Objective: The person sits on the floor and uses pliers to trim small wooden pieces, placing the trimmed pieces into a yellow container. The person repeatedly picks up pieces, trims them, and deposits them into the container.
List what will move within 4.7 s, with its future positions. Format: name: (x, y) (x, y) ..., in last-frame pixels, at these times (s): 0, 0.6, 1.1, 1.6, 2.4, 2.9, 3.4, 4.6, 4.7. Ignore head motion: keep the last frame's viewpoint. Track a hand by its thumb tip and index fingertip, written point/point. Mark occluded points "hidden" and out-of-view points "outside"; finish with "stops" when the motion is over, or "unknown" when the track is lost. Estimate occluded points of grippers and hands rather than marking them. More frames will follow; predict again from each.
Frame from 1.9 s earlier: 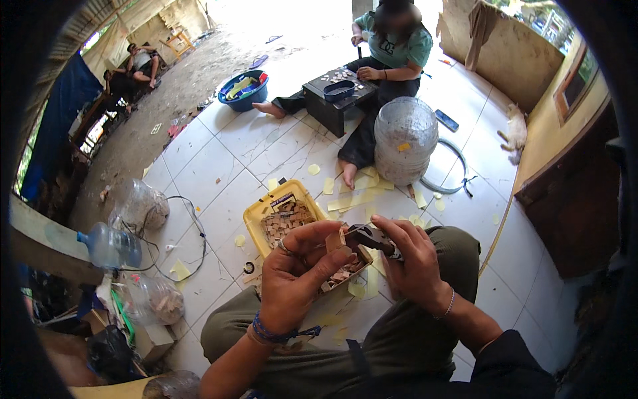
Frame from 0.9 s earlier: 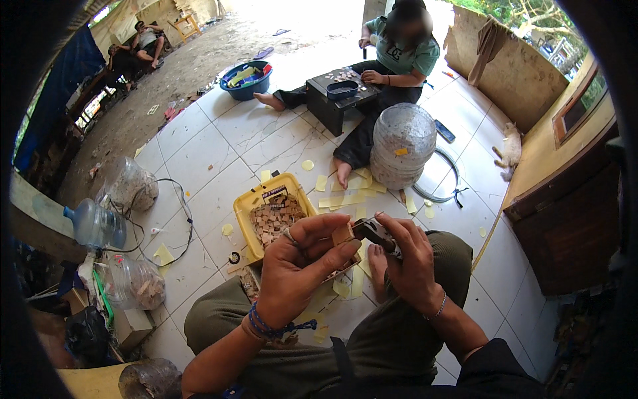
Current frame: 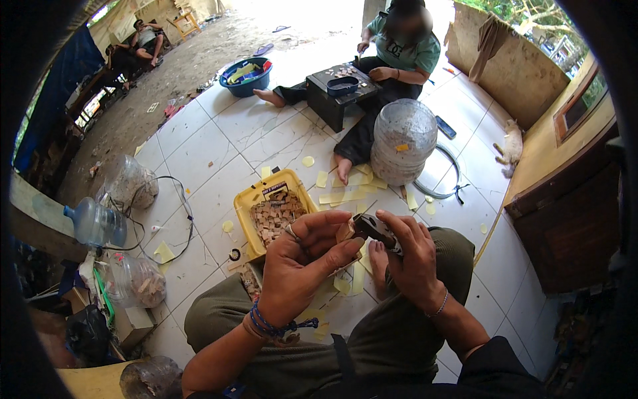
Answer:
pliers with chipped white handles: (387, 237) (383, 246) (383, 263) (390, 272) (393, 247) (391, 247) (390, 247) (390, 257) (389, 259)
small wooden piece with wire: (346, 231) (347, 236) (335, 249) (346, 262) (342, 235) (343, 239) hidden hidden hidden
left hand: (353, 249)/(344, 214) (356, 252)/(344, 227) (332, 262)/(340, 237) (337, 275)/(352, 252) (330, 255)/(344, 238) (332, 258)/(344, 240) unknown
right hand: (386, 246)/(381, 212) (373, 255)/(374, 229) (371, 282)/(363, 261) (385, 290)/(374, 270) (385, 256)/(382, 229) (386, 257)/(381, 230) (385, 261)/(380, 231) (382, 270)/(378, 244) (379, 273)/(376, 247)

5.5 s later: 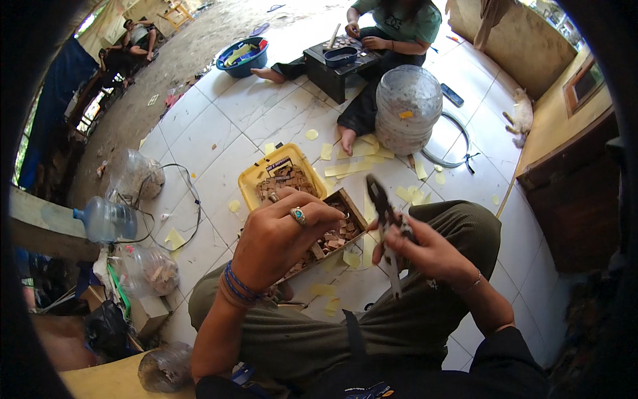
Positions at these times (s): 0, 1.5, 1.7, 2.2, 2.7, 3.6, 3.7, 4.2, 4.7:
pliers with chipped white handles: (391, 227) (443, 204) (439, 204) (413, 209) (382, 213) (376, 213) (377, 213) (376, 222) (383, 214)
small wooden piece with wire: hidden hidden hidden (272, 170) (344, 203) (350, 201) (348, 199) (358, 223) (357, 227)
left hand: (332, 231)/(335, 215) (294, 216)/(288, 207) (287, 210)/(286, 206) (268, 171)/(268, 168) (326, 209)/(339, 198) (346, 214)/(335, 177) (345, 213)/(335, 175) (349, 242)/(350, 215) (351, 244)/(356, 220)
right hand: (388, 235)/(372, 230) (447, 186)/(422, 193) (445, 185)/(419, 191) (414, 181)/(391, 183) (363, 209)/(355, 221) (361, 206)/(352, 213) (358, 210)/(352, 216) (354, 238)/(353, 237) (363, 236)/(361, 219)

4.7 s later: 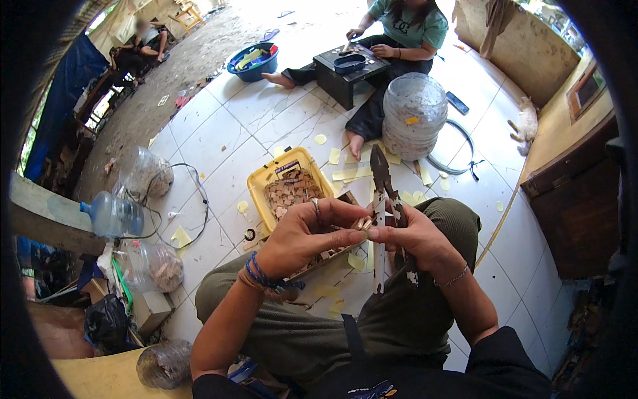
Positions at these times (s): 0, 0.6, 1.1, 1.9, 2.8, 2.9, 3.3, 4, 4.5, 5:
pliers with chipped white handles: (388, 212) (408, 203) (399, 213) (400, 220) (395, 227) (403, 216) (396, 220) (397, 224) (391, 221) (389, 221)
small wooden piece with wire: (363, 223) (338, 190) (343, 203) (346, 209) (336, 218) (338, 218) (342, 222) (336, 218) (347, 201) (337, 205)
left hand: (357, 239)/(362, 217) (336, 207)/(324, 171) (341, 223)/(319, 176) (346, 227)/(331, 186) (328, 231)/(332, 200) (327, 228)/(338, 203) (329, 236)/(346, 212) (327, 229)/(340, 200) (349, 215)/(344, 192) (342, 215)/(335, 191)
right hand: (369, 232)/(367, 218) (385, 213)/(388, 183) (406, 220)/(389, 177) (402, 226)/(388, 190) (386, 240)/(381, 219) (391, 230)/(389, 209) (390, 232)/(385, 208) (389, 235)/(387, 212) (391, 233)/(385, 203) (382, 230)/(382, 207)

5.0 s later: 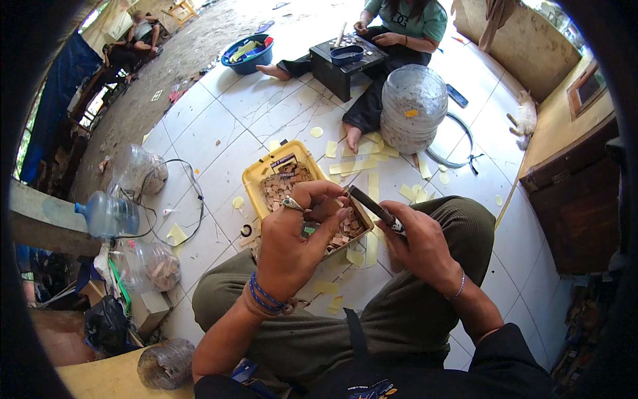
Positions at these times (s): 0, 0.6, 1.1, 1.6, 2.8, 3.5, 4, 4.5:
pliers with chipped white handles: (390, 219) (384, 250) (380, 243) (405, 213) (402, 212) (400, 215) (395, 218) (400, 215)
small wooden piece with wire: (337, 204) (334, 217) (328, 219) (311, 180) (341, 213) (345, 207) (340, 210) (333, 203)
left hand: (342, 216)/(335, 190) (332, 231)/(332, 212) (332, 229)/(329, 204) (322, 190)/(320, 164) (352, 228)/(350, 199) (346, 214)/(351, 202) (341, 219)/(349, 201) (336, 211)/(343, 194)
right hand: (383, 229)/(383, 205) (377, 266)/(369, 259) (378, 249)/(368, 253) (398, 207)/(385, 204) (393, 219)/(392, 188) (385, 226)/(384, 209) (382, 229)/(379, 215) (388, 223)/(385, 202)

